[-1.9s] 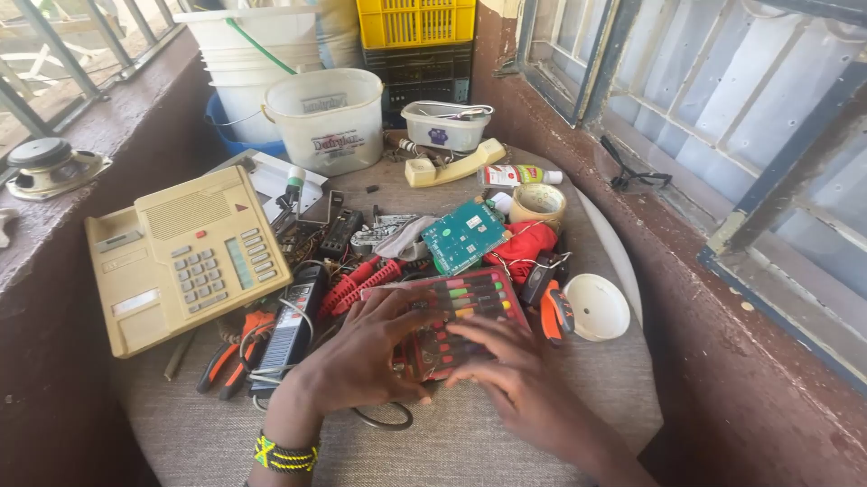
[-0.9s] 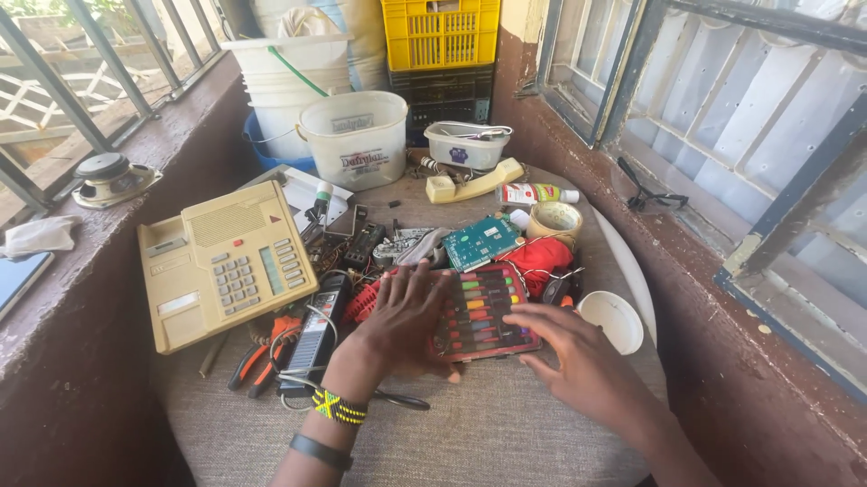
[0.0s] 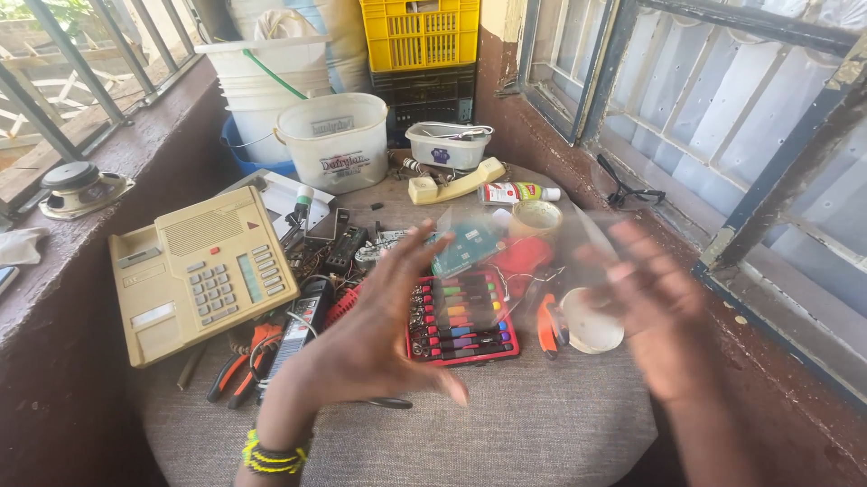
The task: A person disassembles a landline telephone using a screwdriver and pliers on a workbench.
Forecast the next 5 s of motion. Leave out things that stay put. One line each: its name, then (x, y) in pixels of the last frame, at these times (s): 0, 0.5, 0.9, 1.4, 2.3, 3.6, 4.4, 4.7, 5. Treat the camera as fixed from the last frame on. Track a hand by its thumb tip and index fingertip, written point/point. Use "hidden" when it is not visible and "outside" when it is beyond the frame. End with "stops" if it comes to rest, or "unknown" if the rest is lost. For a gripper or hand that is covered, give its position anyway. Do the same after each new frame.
clear plastic case lid: (522, 257) (504, 160) (444, 194) (437, 200) stops
left hand: (463, 403)/(448, 235) (453, 322)/(460, 306) (391, 289)/(414, 285) (367, 282)/(394, 278) (365, 286)/(385, 282) (350, 285)/(371, 273) (358, 288)/(375, 279) stops
right hand: (619, 279)/(614, 228) (564, 178)/(556, 149) (487, 195)/(471, 202) (516, 204)/(483, 205) (477, 305)/(467, 296) (478, 275)/(461, 270) (478, 293)/(463, 286) stops

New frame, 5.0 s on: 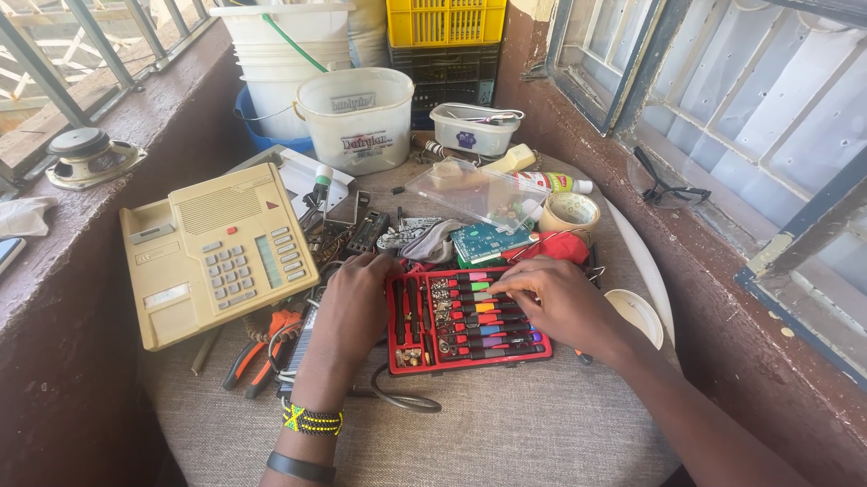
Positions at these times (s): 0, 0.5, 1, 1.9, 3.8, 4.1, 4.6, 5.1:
beige telephone base: (219, 254) (219, 254) (216, 253) (173, 216) hidden hidden hidden (32, 30)
black power adapter with cable: (301, 342) (301, 342) (301, 342) (301, 342) (356, 160) (411, 175) (373, 214) (373, 214)
coiled telephone cord: hidden hidden hidden (260, 278) hidden hidden (223, 236) (311, 53)
left hand: (378, 281)/(397, 272) (370, 279)/(400, 270) (149, 286)/(99, 280) (123, 246)/(147, 259) unknown
right hand: (513, 294)/(493, 290) (522, 289)/(502, 281) (538, 351)/(522, 337) (475, 484)/(459, 479) (355, 157)/(377, 133) (413, 174)/(425, 152) (358, 271)/(344, 240) (293, 49)/(291, 65)

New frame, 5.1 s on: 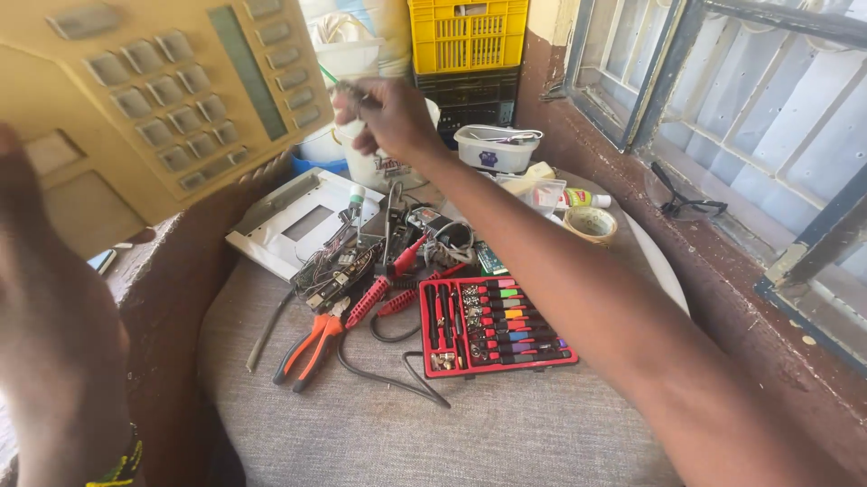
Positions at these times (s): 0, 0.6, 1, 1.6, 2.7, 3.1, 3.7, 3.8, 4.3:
clear plastic case lid: (536, 198) (536, 198) (536, 198) (479, 205) (407, 198) (419, 204) stops
beige telephone base: (156, 101) (140, 126) (142, 161) (207, 168) (147, 197) (141, 206) (189, 197) (192, 199) (184, 204)
coiled telephone cord: (349, 95) (220, 221) (266, 302) (386, 266) (386, 266) (386, 266) (380, 260) (380, 262) (364, 257)
grey cloth rag: (430, 279) (430, 279) (430, 279) (430, 279) (430, 279) (430, 279) (418, 276) (417, 278) (418, 262)
left hand: (4, 135)/(59, 132) (48, 236)/(73, 206) (42, 262)/(45, 233) (123, 269)/(106, 272) (59, 303)/(53, 284) (75, 314)/(89, 281) (108, 309)/(83, 296) (109, 310)/(83, 298) (120, 309)/(100, 281)
right hand: (338, 96)/(335, 108) (262, 121)/(237, 108) (368, 235)/(327, 226) (503, 253)/(511, 178) (443, 216)/(425, 206) (442, 267)/(437, 259) (411, 286)/(432, 256) (403, 291)/(438, 262) (425, 254)/(412, 250)

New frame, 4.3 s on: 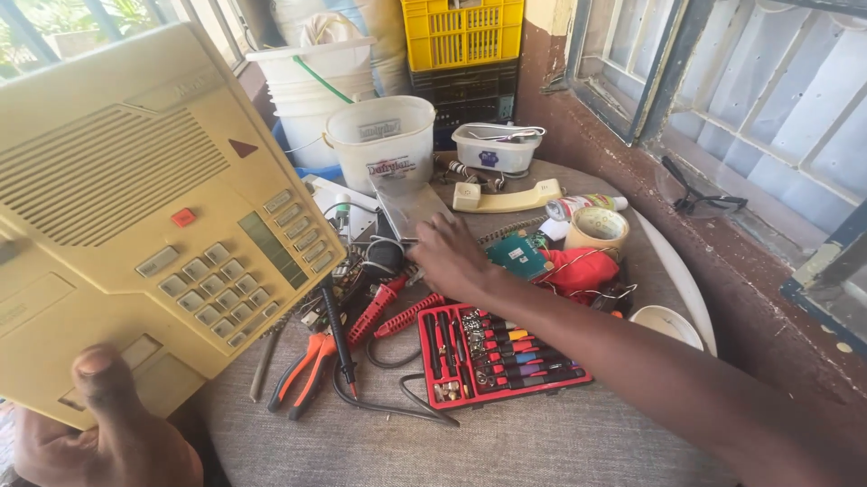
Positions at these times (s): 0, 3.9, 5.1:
beige telephone base: (163, 230) (43, 253) (60, 287)
beige telephone handset: (507, 200) outside (554, 440)
coiled telephone cord: (366, 266) (469, 450) (330, 379)
grey cloth rag: (423, 271) (427, 300) (427, 300)
left hand: (91, 355)/(74, 320) outside/(65, 342) (7, 445)/(67, 364)
right hand: (429, 262)/(416, 258) outside (385, 314)/(375, 311)

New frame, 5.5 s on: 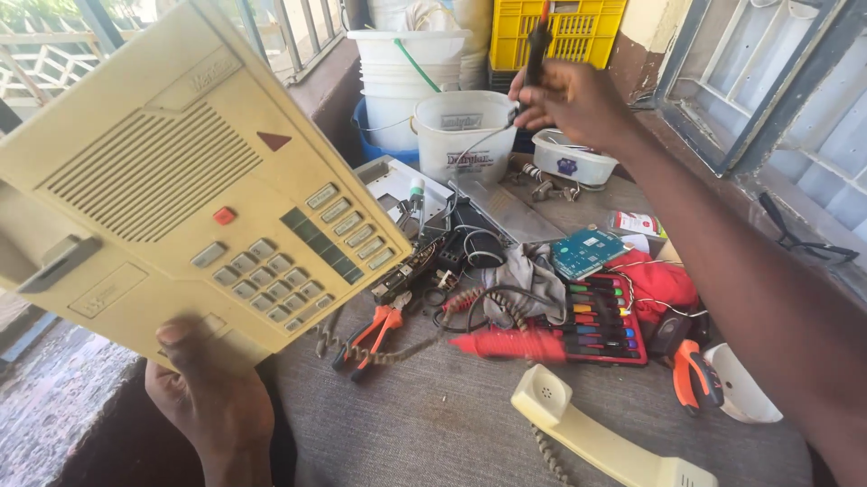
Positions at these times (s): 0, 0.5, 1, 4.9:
beige telephone base: (210, 203) (218, 214) (185, 218) (517, 463)
black soldering iron: (538, 51) (442, 218) (455, 217) (455, 217)
red ribbed test probe: (508, 345) (511, 371) (493, 333) (413, 246)
left hand: (162, 322)/(221, 325) (164, 354)/(210, 347) (118, 379)/(158, 337) (363, 459)/(371, 436)
right hand: (523, 98)/(516, 96) (463, 206)/(456, 196) (531, 341)/(509, 326) outside/(602, 420)

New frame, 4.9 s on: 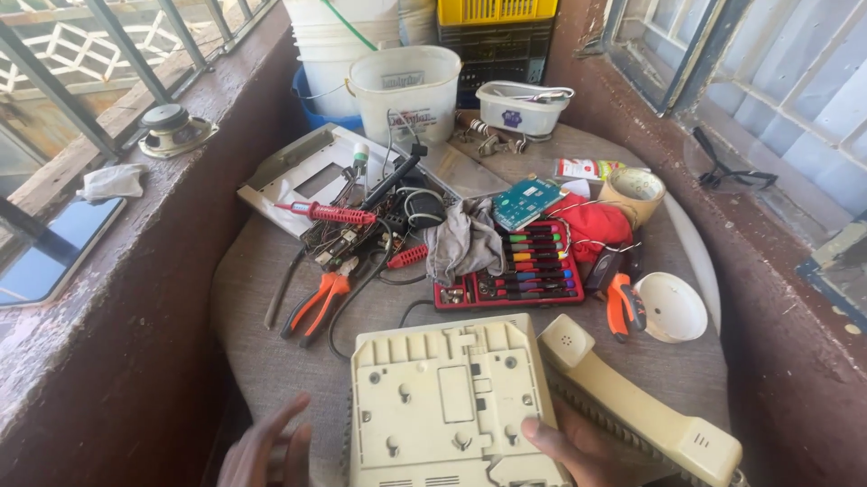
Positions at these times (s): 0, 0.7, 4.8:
beige telephone base: (454, 413) (474, 429) (465, 343)
left hand: (300, 426)/(307, 404) (323, 344)/(308, 335) unknown
right hand: (531, 425)/(534, 365) (549, 460)/(555, 370) (684, 368)/(712, 278)

